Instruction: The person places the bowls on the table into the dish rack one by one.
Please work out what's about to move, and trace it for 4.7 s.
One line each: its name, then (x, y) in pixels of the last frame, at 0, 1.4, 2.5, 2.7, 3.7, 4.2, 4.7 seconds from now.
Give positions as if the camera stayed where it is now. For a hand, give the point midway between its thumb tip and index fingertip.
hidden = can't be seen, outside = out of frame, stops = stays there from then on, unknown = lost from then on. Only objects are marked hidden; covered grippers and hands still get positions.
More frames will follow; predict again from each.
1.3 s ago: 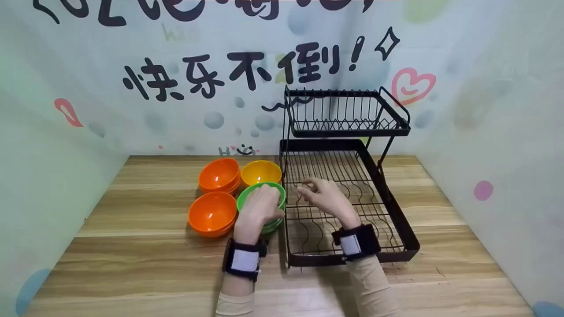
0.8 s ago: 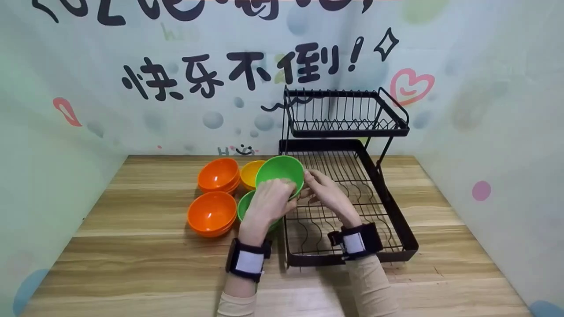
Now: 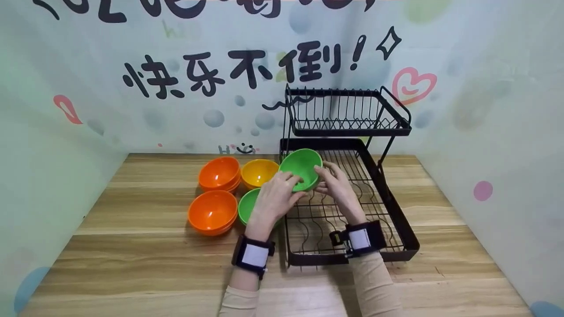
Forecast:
green plastic bowl: (300, 169) (318, 168) (311, 181) (309, 182) (306, 182) stops
left hand: (302, 181) (285, 196) (285, 196) (285, 197) (286, 197) (286, 199) (277, 208)
right hand: (317, 157) (324, 156) (313, 167) stops

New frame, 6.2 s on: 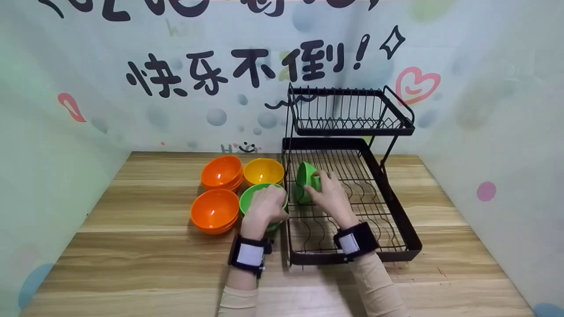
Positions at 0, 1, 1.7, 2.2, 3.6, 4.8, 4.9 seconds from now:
green plastic bowl: (263, 202) (284, 173) (298, 172) (303, 170) (325, 163) (341, 163) (342, 163)
left hand: (281, 205) (292, 190) (301, 189) (308, 186) (297, 185) (285, 202) (285, 202)
right hand: (308, 174) (309, 162) (310, 160) (315, 158) (340, 150) (352, 149) (352, 150)

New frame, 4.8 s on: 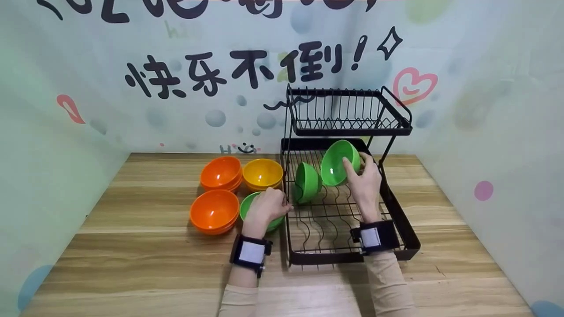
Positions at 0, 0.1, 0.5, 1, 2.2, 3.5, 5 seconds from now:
green plastic bowl: (339, 163) (340, 163) (340, 165) (338, 167) (332, 177) (323, 180) (322, 181)
left hand: (284, 202) (284, 203) (285, 203) (285, 202) (285, 203) (286, 204) (276, 221)
right hand: (350, 149) (350, 150) (347, 151) (342, 155) (334, 163) (324, 168) (324, 168)

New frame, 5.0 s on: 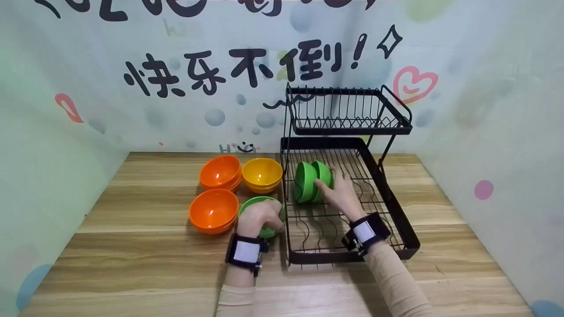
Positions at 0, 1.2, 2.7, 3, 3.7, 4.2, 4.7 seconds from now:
green plastic bowl: (262, 216) (261, 203) (314, 164) (320, 162) (352, 155) (355, 159) (351, 163)
left hand: (275, 220) (275, 205) (305, 176) (302, 170) (287, 176) stops
right hand: (323, 167) (326, 164) (331, 153) (337, 151) (369, 148) (366, 149) (355, 152)

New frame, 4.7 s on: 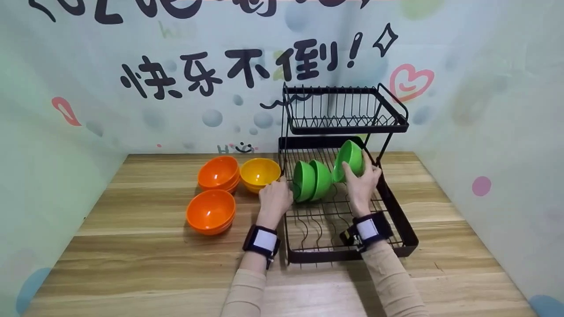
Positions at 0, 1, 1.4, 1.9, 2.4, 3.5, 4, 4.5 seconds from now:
green plastic bowl: (349, 161) (337, 175) (335, 177) (334, 178) stops
left hand: (285, 179) (286, 179) (286, 180) (286, 180) (286, 180) (265, 181) stops
right hand: (352, 151) (336, 160) stops

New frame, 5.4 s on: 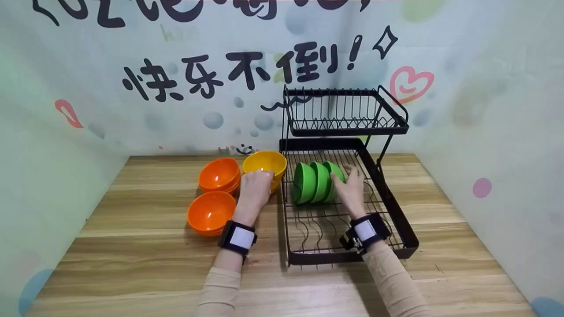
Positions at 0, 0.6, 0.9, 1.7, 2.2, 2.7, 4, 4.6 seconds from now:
yellow plastic bowl: (264, 166) (269, 164) (275, 163) (300, 165) (315, 168) (328, 164) (351, 159) (355, 158)
left hand: (269, 173) (271, 174) (274, 175) (302, 180) (314, 182) (310, 174) (283, 189) (284, 189)
right hand: (338, 162) (337, 162) (337, 162) (337, 154) (335, 151) (347, 149) (368, 151) (371, 148)

